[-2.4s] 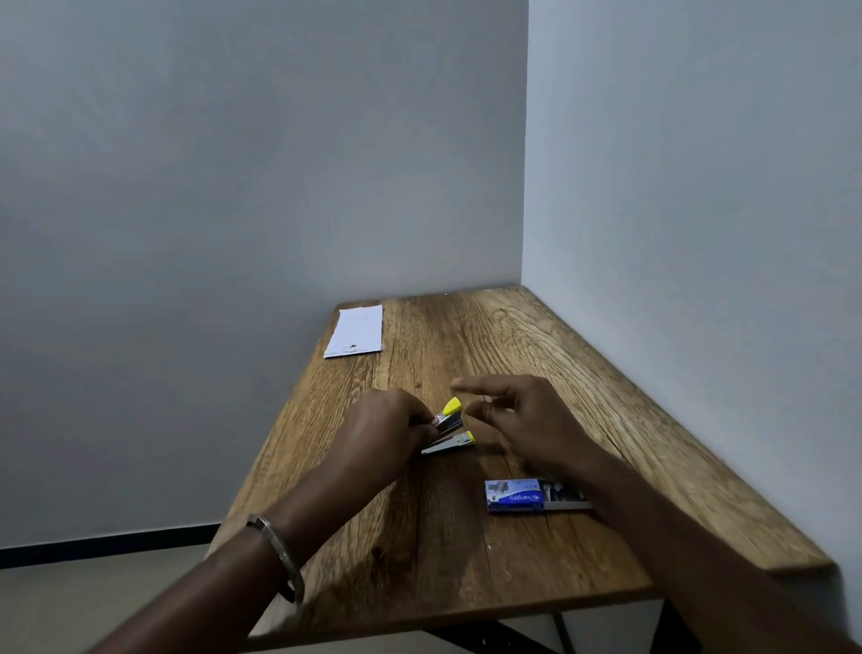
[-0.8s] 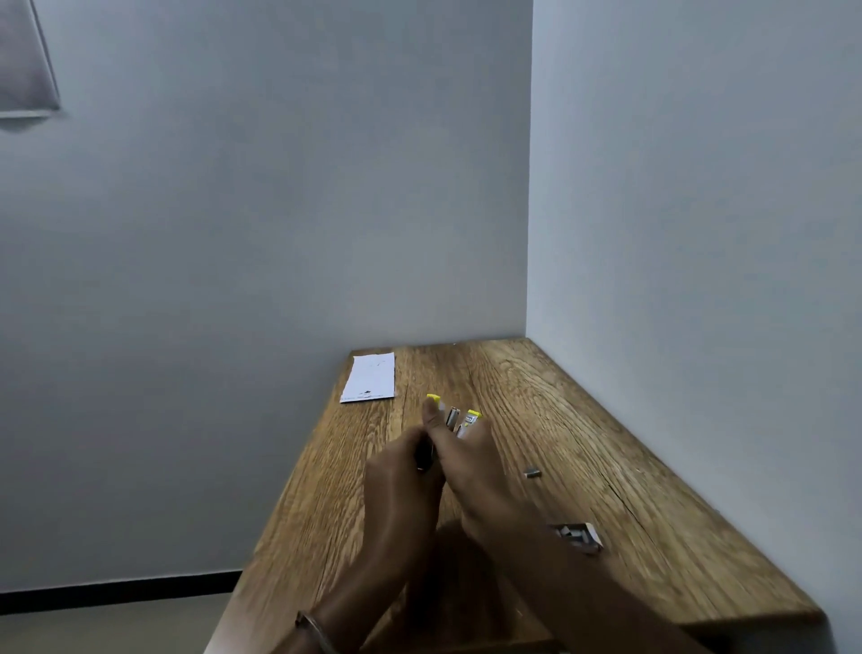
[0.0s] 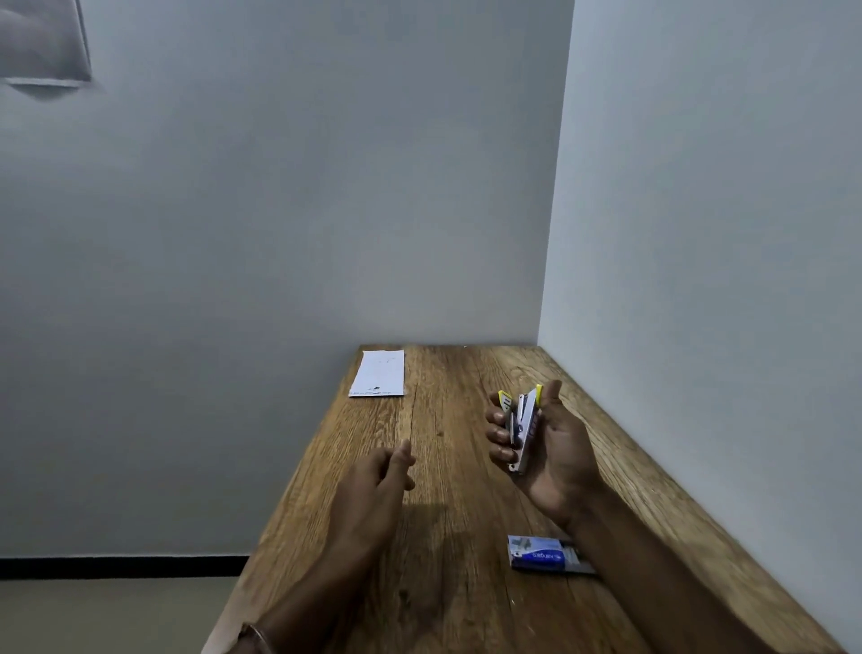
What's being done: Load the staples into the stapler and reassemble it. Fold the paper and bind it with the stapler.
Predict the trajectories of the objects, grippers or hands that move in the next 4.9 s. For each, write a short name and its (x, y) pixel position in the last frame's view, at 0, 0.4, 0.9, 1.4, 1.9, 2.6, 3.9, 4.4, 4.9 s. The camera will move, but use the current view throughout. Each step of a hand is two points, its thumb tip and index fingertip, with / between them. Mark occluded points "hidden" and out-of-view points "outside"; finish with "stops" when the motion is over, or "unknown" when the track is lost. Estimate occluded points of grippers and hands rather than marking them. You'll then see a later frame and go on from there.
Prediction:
yellow and silver stapler: (521, 426) (517, 430) (519, 439) (534, 431) (537, 430) (552, 495) (564, 506) stops
left hand: (403, 440)/(417, 459) (410, 450)/(421, 477) (420, 464)/(423, 484) (420, 461)/(424, 483) (420, 462)/(425, 485) (422, 464)/(426, 486) (370, 403)/(368, 403) (371, 398)/(363, 392) (373, 414)/(367, 421)
right hand: (549, 375)/(491, 399) (543, 379)/(490, 401) (543, 387)/(507, 407) (566, 388)/(498, 389) (570, 382)/(502, 395) (548, 508)/(533, 474) (414, 417)/(411, 389) (384, 404)/(387, 381) (391, 415)/(392, 422)

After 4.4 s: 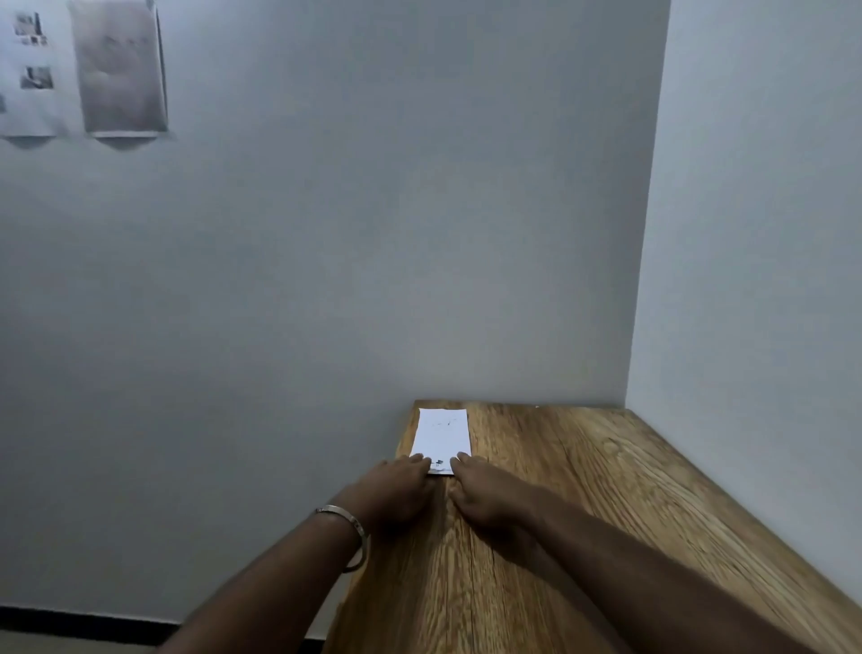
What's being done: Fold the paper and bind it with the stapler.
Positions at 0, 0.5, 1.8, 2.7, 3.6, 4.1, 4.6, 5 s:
white sheet of paper: (440, 438) (444, 459) (465, 601) (462, 600) (462, 589) (458, 593) stops
left hand: (435, 476)/(424, 465) (441, 502)/(431, 507) outside outside (423, 638)/(417, 612) outside/(487, 642) outside/(466, 641) outside/(452, 640)
right hand: (452, 486)/(453, 453) (462, 505)/(463, 512) outside outside (512, 636)/(533, 634) outside/(490, 642) outside/(476, 623) outside/(496, 627)

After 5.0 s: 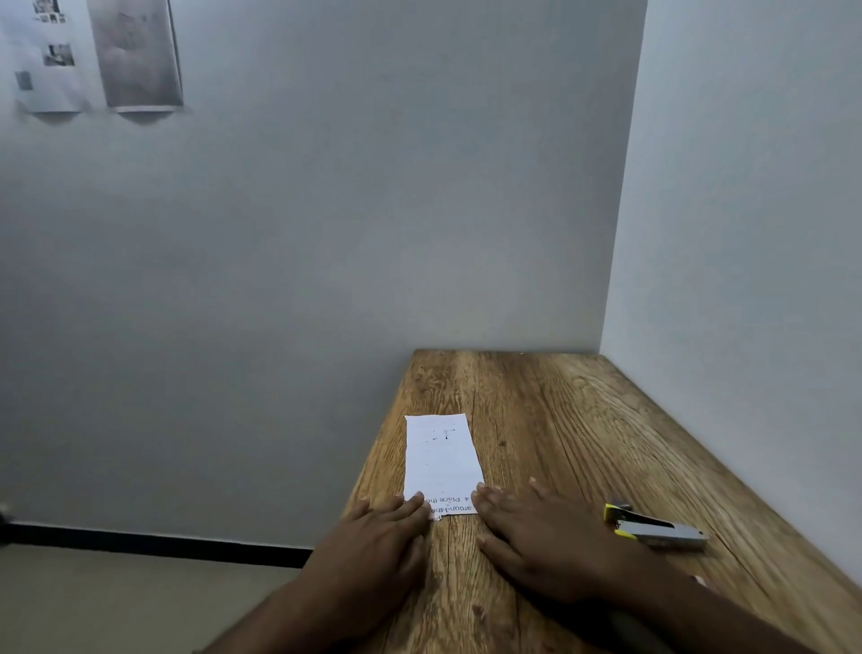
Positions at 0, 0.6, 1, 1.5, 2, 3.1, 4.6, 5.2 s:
yellow and silver stapler: (655, 530) (655, 530) (655, 530) (655, 530) (655, 530) (497, 522) (489, 509) (494, 512)
white sheet of paper: (442, 464) (444, 465) (443, 466) (442, 466) (442, 468) (437, 465) (430, 470) (424, 472)
left hand: (428, 533)/(439, 493) (408, 480)/(404, 487) (411, 499)/(410, 508) (429, 503)/(422, 510) (430, 512)/(425, 512) (439, 501)/(432, 504) stops
right hand: (479, 535)/(471, 488) (483, 530)/(472, 487) (475, 526)/(475, 508) (487, 512)/(496, 519) (615, 503)/(608, 451) (486, 507)/(482, 535) (454, 479)/(465, 506) (451, 480)/(455, 508)

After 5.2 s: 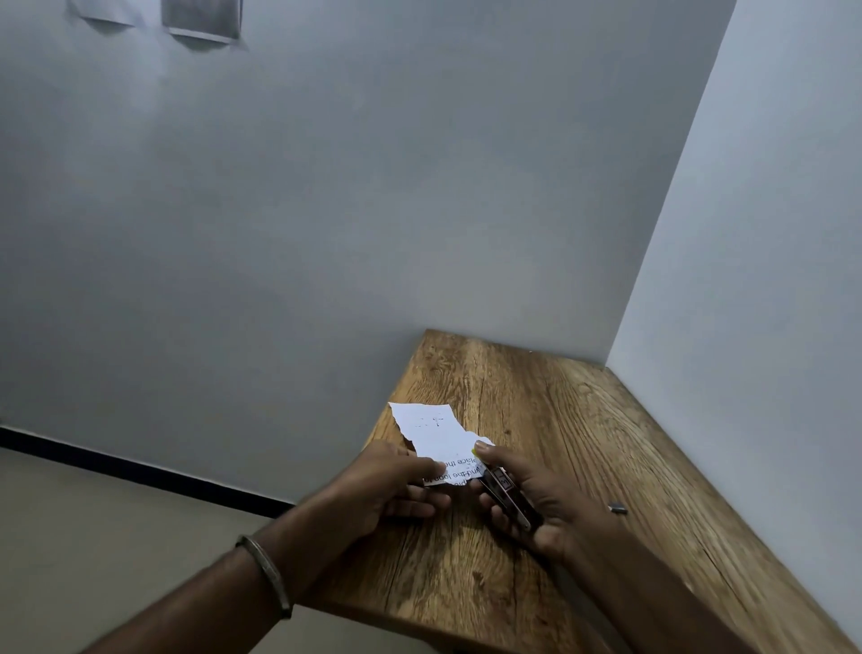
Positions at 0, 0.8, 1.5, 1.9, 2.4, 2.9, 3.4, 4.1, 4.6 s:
yellow and silver stapler: (505, 491) (504, 496) (505, 491) (541, 490) (611, 473) (615, 532) (626, 536) stops
left hand: (448, 471)/(443, 477) (449, 474)/(446, 478) (448, 470)/(445, 477) (446, 468)/(444, 474) (446, 471)/(442, 476) (448, 473)/(441, 478) (449, 475)/(442, 481) (413, 454)/(398, 438) (422, 492)/(434, 477)
right hand: (467, 454)/(463, 482) (465, 466)/(465, 474) (480, 457)/(468, 472) (515, 454)/(503, 486) (611, 489)/(593, 465) (615, 545)/(597, 510) (578, 493)/(564, 461) (469, 486)/(459, 477) (456, 515)/(453, 501)

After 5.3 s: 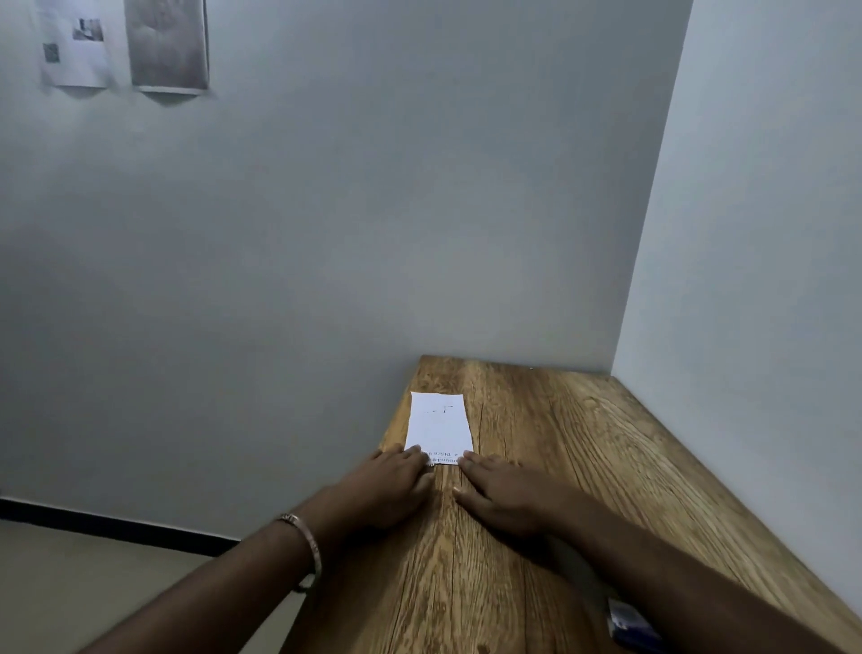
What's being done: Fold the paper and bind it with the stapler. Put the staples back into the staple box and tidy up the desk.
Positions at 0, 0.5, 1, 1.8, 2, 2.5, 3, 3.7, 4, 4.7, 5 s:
white sheet of paper: (439, 427) (440, 391) stops
blue staple box: (636, 627) (636, 627) (636, 627) (636, 627) (636, 627) (636, 627) (636, 627) (636, 627) (680, 637) stops
left hand: (433, 473)/(426, 469) (428, 424)/(422, 420) (428, 426)/(422, 421) (425, 469)/(423, 466) (441, 516)/(441, 510) (516, 604)/(518, 589) (560, 566)/(569, 549) (630, 621)/(615, 574) (633, 616)/(616, 561) (636, 625)/(616, 570) (635, 625)/(615, 570)
right hand: (455, 490)/(459, 453) (441, 440)/(451, 414) (441, 441)/(452, 413) (441, 491)/(450, 464) (450, 541)/(455, 516) (518, 618)/(502, 598) (632, 500)/(612, 469) (638, 547)/(626, 538) (684, 518)/(676, 497) (694, 644)/(688, 627) (694, 646)/(679, 621)

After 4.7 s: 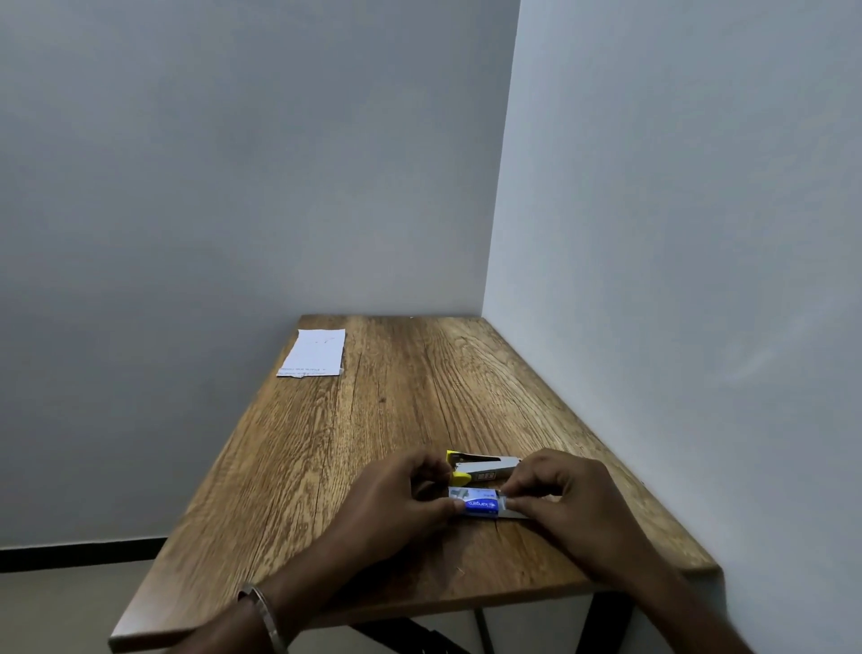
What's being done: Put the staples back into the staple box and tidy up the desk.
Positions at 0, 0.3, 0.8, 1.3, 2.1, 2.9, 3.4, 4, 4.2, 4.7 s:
left hand: (463, 501)/(453, 465) (463, 501)/(452, 465) (461, 499)/(453, 468) (461, 503)/(454, 469) (456, 511)/(455, 480) (455, 507)/(456, 490) stops
right hand: (506, 504)/(500, 492) (507, 506)/(497, 490) (518, 505)/(494, 482) (523, 506)/(501, 479) (542, 525)/(529, 497) (518, 516)/(508, 490) (532, 512)/(502, 487) (533, 512)/(511, 477) (532, 514)/(512, 485) (520, 515)/(503, 498)

